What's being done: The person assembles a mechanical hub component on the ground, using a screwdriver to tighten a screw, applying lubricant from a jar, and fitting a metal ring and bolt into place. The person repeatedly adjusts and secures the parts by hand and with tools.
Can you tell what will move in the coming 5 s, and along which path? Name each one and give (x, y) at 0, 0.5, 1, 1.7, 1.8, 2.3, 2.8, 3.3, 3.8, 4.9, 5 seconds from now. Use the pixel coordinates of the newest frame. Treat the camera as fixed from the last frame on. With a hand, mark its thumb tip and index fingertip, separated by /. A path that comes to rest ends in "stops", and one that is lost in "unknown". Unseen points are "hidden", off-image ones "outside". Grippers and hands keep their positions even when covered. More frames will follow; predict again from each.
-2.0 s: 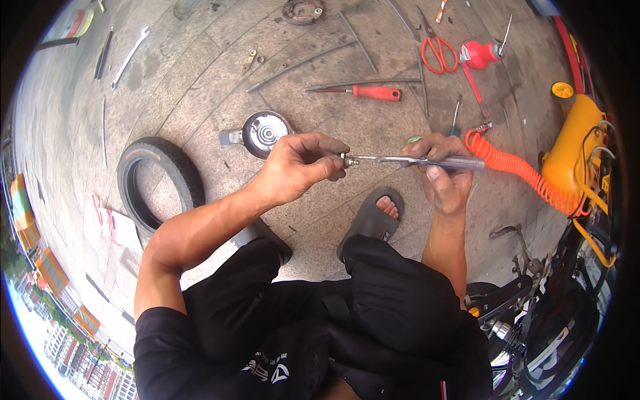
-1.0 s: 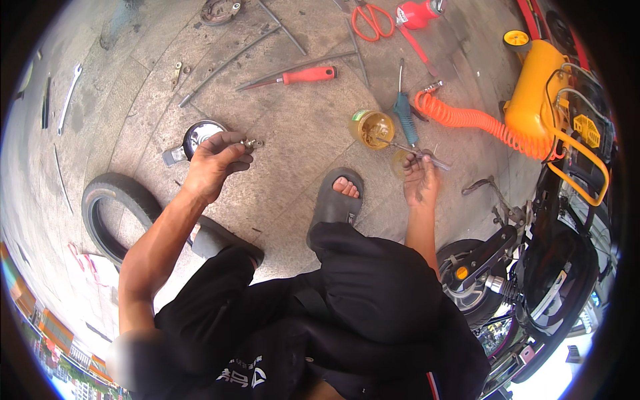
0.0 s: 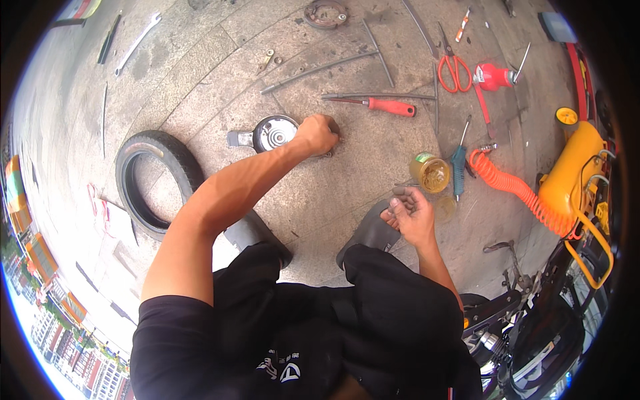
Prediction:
rusty brake shoe ring: (326, 14) (326, 14) (326, 14) (330, 14) (331, 14) (330, 13) (300, 59) (300, 94) (291, 109) (272, 143) (274, 146)
left hand: (335, 137)/(333, 131) (270, 110)/(271, 108) (244, 145)/(236, 125) (261, 138)/(260, 128) (260, 139)/(259, 130) (250, 147)/(250, 145) (262, 149)/(257, 146) (265, 150)/(265, 144) (265, 148)/(270, 140) stops
right hand: (392, 200)/(393, 193) (357, 52)/(362, 50) (351, 22)/(360, 26) (349, 27)/(352, 34) (350, 22)/(353, 30) (347, 19)/(348, 21) (327, 52)/(327, 53) (323, 82)/(325, 78) (316, 101)/(317, 92) (301, 146)/(293, 139) (303, 156)/(297, 152)

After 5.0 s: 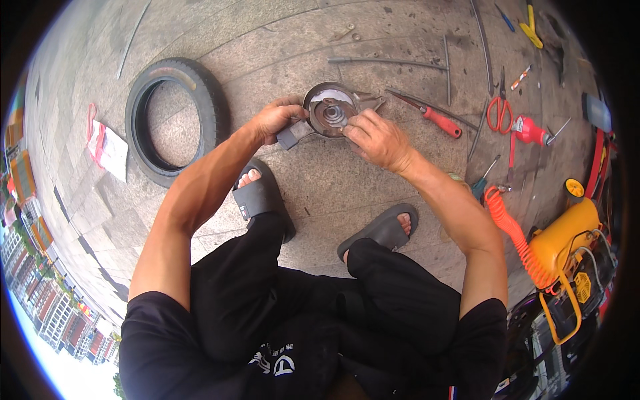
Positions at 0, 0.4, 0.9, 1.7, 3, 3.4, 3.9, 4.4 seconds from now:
round metal drum brake backing plate: (331, 108) (330, 108) (335, 108) (331, 114) (348, 118) (353, 120) (310, 117) (283, 116)
rusty brake shoe ring: (333, 117) (333, 119) (338, 121) (362, 109) (367, 115) (357, 120) (375, 110) (372, 106)
left hand: (306, 115)/(315, 107) (307, 115)/(316, 104) (312, 117)/(316, 103) (306, 117)/(314, 104) (326, 118)/(333, 102) (326, 119)/(336, 107) (284, 121)/(296, 106) (254, 119)/(269, 103)
right hand: (352, 137)/(348, 131) (350, 138)/(351, 125) (349, 120)/(366, 109) (371, 102)/(382, 90) (382, 101)/(385, 83) (369, 106)/(372, 86) (385, 102)/(392, 85) (381, 100)/(387, 84)

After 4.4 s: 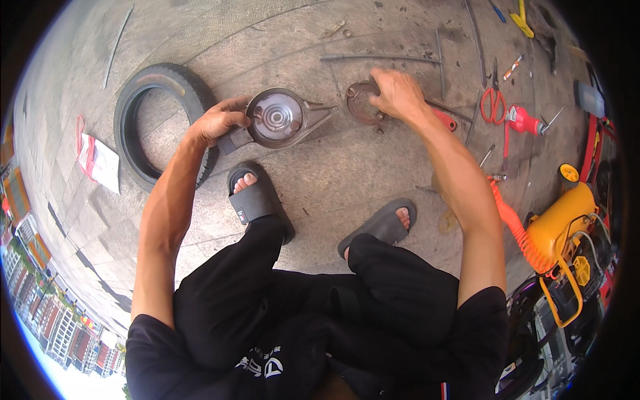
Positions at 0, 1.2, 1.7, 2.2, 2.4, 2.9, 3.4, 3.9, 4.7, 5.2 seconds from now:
round metal drum brake backing plate: (276, 117) (260, 64) (260, 63) (298, 81) (311, 91) (316, 97) (319, 99) (325, 107) (324, 108) (320, 109)
rusty brake shoe ring: (366, 103) (335, 162) stops
left hand: (246, 122)/(260, 104) (234, 83)/(244, 64) (233, 85)/(241, 64) (271, 92)/(272, 69) (288, 99)/(295, 77) (305, 111)/(305, 91) (308, 115)/(309, 93) (310, 116)/(311, 100) (309, 119)/(310, 103) (304, 121)/(307, 102)
right hand: (375, 96)/(380, 80) (305, 138)/(299, 128) (276, 130)/(267, 130) (311, 98)/(307, 88) (320, 94)/(315, 84) (321, 94)/(314, 84) (322, 93)/(315, 83) (364, 87)/(363, 79) (348, 184)/(342, 164) (347, 157)/(353, 136)

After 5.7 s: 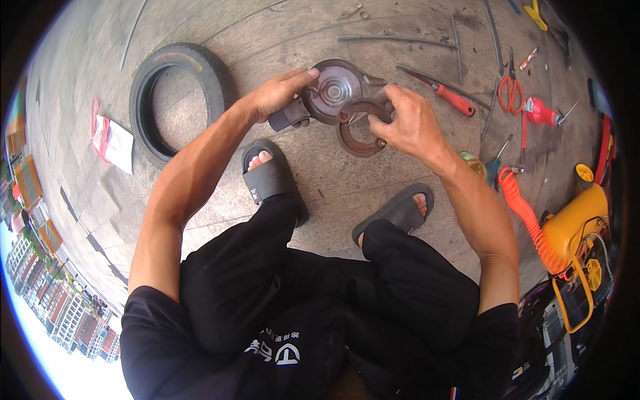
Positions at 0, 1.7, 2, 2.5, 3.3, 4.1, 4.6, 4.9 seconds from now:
round metal drum brake backing plate: (334, 90) (337, 81) (334, 80) (333, 82) (354, 110) (367, 118) (372, 106) (376, 109)
rusty brake shoe ring: (363, 128) (367, 154) (375, 158) (379, 169) (382, 103) (365, 121) (402, 103) (381, 107)
left hand: (315, 71)/(321, 81) (316, 68)/(324, 84) (314, 67)/(326, 84) (313, 69)/(324, 85) (329, 77)/(352, 102) (336, 78)/(361, 116) (341, 65)/(371, 99) (344, 66)/(369, 100)
right hand: (376, 118)/(386, 102) (372, 149)/(370, 132) (373, 146)/(375, 141) (373, 161)/(380, 169) (405, 138)/(394, 116) (396, 153)/(381, 136) (424, 141)/(408, 114) (404, 140)/(392, 118)

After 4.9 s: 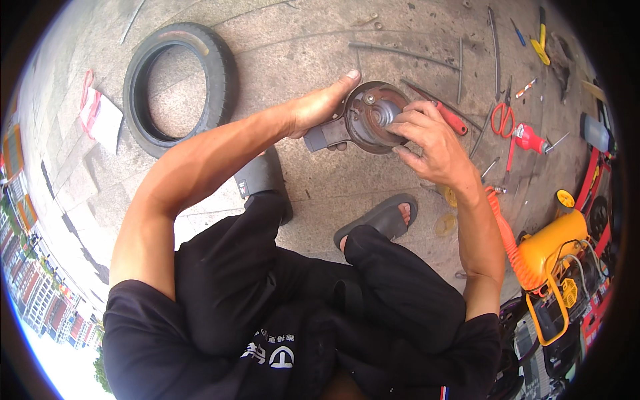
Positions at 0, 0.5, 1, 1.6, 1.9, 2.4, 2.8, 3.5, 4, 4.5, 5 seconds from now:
round metal drum brake backing plate: (378, 117) (376, 118) (377, 116) (375, 116) (376, 115) (367, 109) (366, 108) (367, 109) stops
rusty brake shoe ring: (387, 116) (377, 119) (377, 117) (376, 118) (377, 116) (411, 99) (406, 104) (406, 106) (402, 105) (391, 111) (377, 118)
left hand: (355, 72)/(371, 107) (355, 74)/(371, 109) (357, 77)/(372, 110) (368, 107)/(366, 106) (364, 95)/(366, 108) (349, 71)/(363, 104) (359, 81)/(362, 103) (358, 81)/(362, 104) (358, 83)/(359, 102) (357, 81)/(365, 102) (350, 74)/(363, 104)
right hand: (402, 150)/(394, 128) (397, 153)/(386, 131) (396, 150)/(389, 130) (393, 149)/(384, 131) (395, 148)/(384, 128) (455, 122)/(423, 94) (449, 109)/(414, 95) (448, 103)/(417, 95) (445, 101)/(414, 96) (420, 119)/(397, 105) (390, 154)/(386, 135)

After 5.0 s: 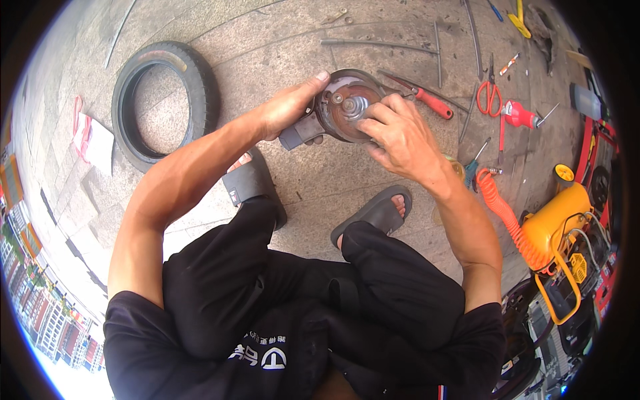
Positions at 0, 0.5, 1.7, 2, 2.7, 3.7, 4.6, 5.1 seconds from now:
round metal drum brake backing plate: (349, 105) (351, 112) (353, 103) (355, 91) (356, 91) (351, 86) (354, 82) (356, 80)
rusty brake shoe ring: (354, 111) (352, 114) (354, 107) (356, 95) (354, 95) (353, 90) (354, 86) (355, 84)
left hand: (322, 71)/(340, 100) (328, 79)/(340, 106) (338, 101)/(342, 95) (339, 95)/(342, 87) (340, 101)/(341, 88) (334, 82)/(340, 74) stops
right hand: (373, 146)/(365, 127) (373, 147)/(361, 128) (362, 134)/(362, 115) (351, 111)/(350, 99) (344, 97)/(344, 101) (370, 92)/(373, 83) (360, 92)/(369, 86) (361, 91)/(362, 81)

